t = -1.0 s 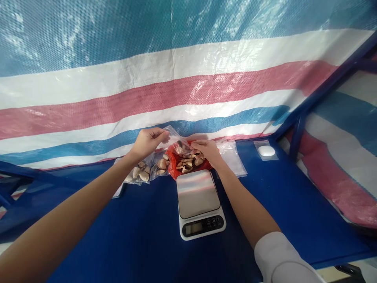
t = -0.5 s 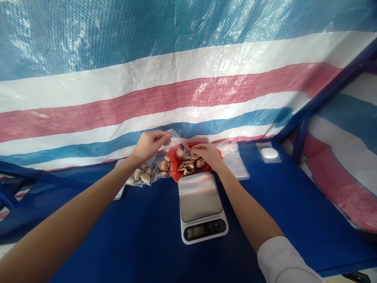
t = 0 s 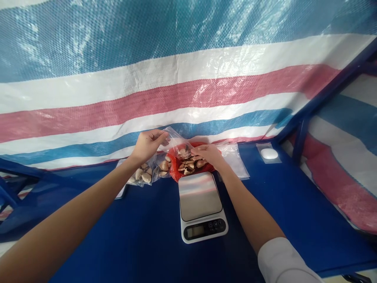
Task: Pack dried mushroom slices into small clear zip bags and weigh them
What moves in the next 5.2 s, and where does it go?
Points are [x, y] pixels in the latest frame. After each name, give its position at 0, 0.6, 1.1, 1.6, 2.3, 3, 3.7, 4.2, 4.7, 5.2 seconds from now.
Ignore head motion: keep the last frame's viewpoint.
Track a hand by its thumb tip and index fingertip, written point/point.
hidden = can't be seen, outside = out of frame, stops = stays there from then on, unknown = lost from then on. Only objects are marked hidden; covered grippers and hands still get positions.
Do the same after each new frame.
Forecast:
clear zip bag: [177, 143] [181, 143] [184, 142] [176, 144] [180, 155] [189, 170] [198, 166] [204, 166] [205, 167] [220, 166]
left hand: [169, 134]/[168, 139] [177, 134]/[174, 140] [176, 133]/[174, 139] [170, 137]/[167, 142] [166, 147]/[163, 151] [175, 170]/[171, 161] [200, 168]/[196, 162] [197, 174]/[197, 169] [196, 176]/[193, 171] [223, 161]/[216, 156]
right hand: [189, 150]/[191, 153] [194, 145]/[194, 146] [195, 150]/[194, 150] [188, 151]/[187, 152] [196, 153]/[195, 150] [204, 165]/[204, 163] [213, 169]/[211, 162] [218, 160]/[217, 156] [225, 165]/[223, 160] [233, 156]/[231, 149]

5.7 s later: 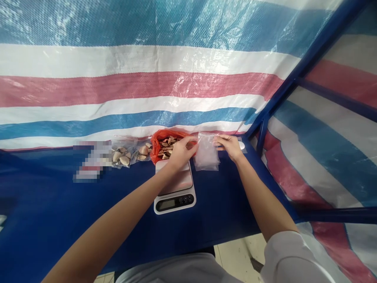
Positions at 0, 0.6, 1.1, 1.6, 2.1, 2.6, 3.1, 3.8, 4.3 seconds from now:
left hand: [200, 145]/[199, 141] [211, 164]/[210, 163] [211, 164]/[209, 163] [205, 164]/[205, 160] [204, 162]/[205, 159] [211, 168]/[207, 158] [214, 167]/[209, 162] [155, 171]/[157, 162] [151, 181]/[151, 168]
right hand: [213, 136]/[214, 138] [211, 136]/[212, 137] [216, 135]/[216, 132] [204, 147]/[201, 142] [205, 146]/[200, 141] [203, 148]/[198, 142] [210, 145]/[205, 140] [198, 170]/[195, 164] [196, 174]/[193, 164]

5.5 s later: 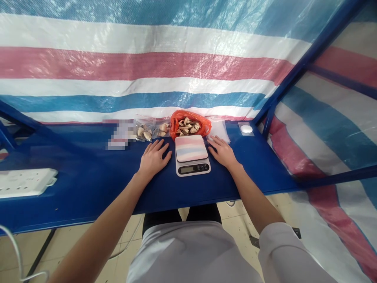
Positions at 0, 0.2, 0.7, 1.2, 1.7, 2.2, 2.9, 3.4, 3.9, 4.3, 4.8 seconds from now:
clear zip bag with mushroom slices: [162, 128] [162, 128] [162, 128] [163, 127] [158, 123] [159, 123] [183, 140] [182, 139] [185, 135] [185, 134] [182, 137]
left hand: [170, 152]/[169, 145] [166, 147]/[167, 140] [161, 136]/[163, 127] [163, 135]/[168, 127] [162, 128]/[161, 120] [163, 127]/[159, 119] [176, 141]/[179, 134] [174, 136]/[174, 131] [182, 136]/[183, 134] [184, 134]/[186, 133] [192, 128]/[186, 134]
right hand: [210, 147]/[206, 141] [213, 143]/[209, 139] [209, 144]/[207, 138] [209, 144]/[206, 138] [209, 143]/[207, 138] [210, 140]/[206, 135] [191, 131]/[190, 128] [185, 127]/[185, 127] [189, 123]/[189, 121] [191, 124]/[192, 121] [195, 121]/[194, 119]

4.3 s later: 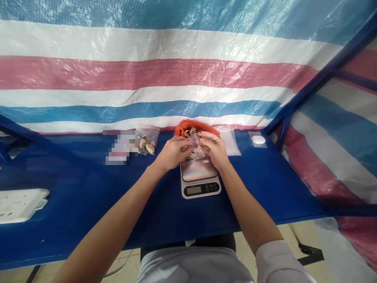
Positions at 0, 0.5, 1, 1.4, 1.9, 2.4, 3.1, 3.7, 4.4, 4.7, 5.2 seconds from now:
clear zip bag with mushroom slices: [192, 149] [190, 153] [186, 154] [185, 157] [186, 158] [187, 157] [187, 152] [182, 149] [183, 147] [185, 144] [187, 142]
left hand: [192, 149]/[194, 147] [201, 143]/[194, 149] [196, 143]/[193, 147] [198, 144]/[195, 149] [196, 147]/[192, 152] [193, 147]/[192, 151] [186, 142]/[184, 145] [191, 135]/[184, 143] [182, 140]/[176, 139] [188, 140]/[186, 134] [186, 153]/[186, 145]
right hand: [200, 138]/[200, 133] [204, 135]/[203, 131] [194, 145]/[193, 142] [193, 147]/[192, 145] [195, 148]/[195, 150] [196, 148]/[197, 149] [201, 140]/[200, 143] [188, 140]/[188, 143] [198, 139]/[199, 142] [198, 136]/[196, 140] [197, 132]/[195, 135]

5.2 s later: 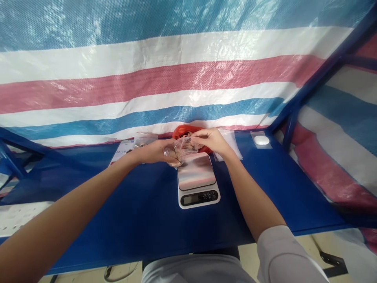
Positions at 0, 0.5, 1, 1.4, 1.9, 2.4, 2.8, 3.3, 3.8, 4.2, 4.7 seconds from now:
clear zip bag with mushroom slices: [181, 150] [177, 148] [174, 150] [179, 149] [176, 134] [177, 126] [171, 125] [173, 126] [178, 127] [177, 128] [183, 124]
left hand: [180, 163]/[182, 152] [179, 156]/[182, 148] [178, 158]/[179, 153] [175, 157]/[178, 149] [175, 143]/[172, 131] [174, 129]/[174, 121] [167, 128]/[167, 119] [173, 124]/[173, 121] [175, 116]/[173, 121] [172, 122]/[170, 121] [181, 111]/[177, 117]
right hand: [191, 139]/[190, 142] [186, 145]/[185, 144] [181, 150]/[181, 147] [190, 143]/[192, 146] [195, 130]/[193, 131] [193, 125]/[191, 124] [184, 127]/[183, 128] [188, 132]/[186, 134] [190, 133]/[189, 135] [192, 132]/[189, 133] [198, 130]/[196, 131]

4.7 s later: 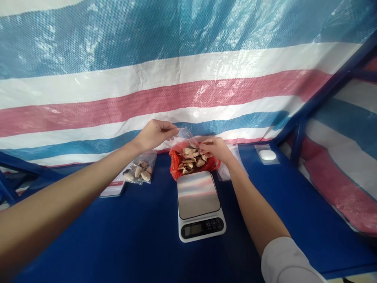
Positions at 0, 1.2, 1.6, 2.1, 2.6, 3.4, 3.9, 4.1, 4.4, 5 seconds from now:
clear zip bag with mushroom slices: [184, 142] [183, 145] [185, 146] [181, 140] [178, 140] [173, 140] stops
left hand: [181, 131]/[178, 136] [178, 134]/[174, 138] [181, 136]/[176, 141] [177, 129]/[172, 134] [173, 131]/[170, 135] [166, 131]/[166, 134] [168, 134]/[165, 138] [164, 138]/[162, 139] stops
right hand: [200, 147]/[198, 148] [198, 152]/[197, 154] [201, 153]/[200, 156] [195, 150]/[194, 153] [192, 147]/[190, 151] [190, 146]/[188, 148] [190, 147]/[189, 149] [192, 146]/[191, 149] [187, 146]/[185, 146] [186, 148]/[185, 151]

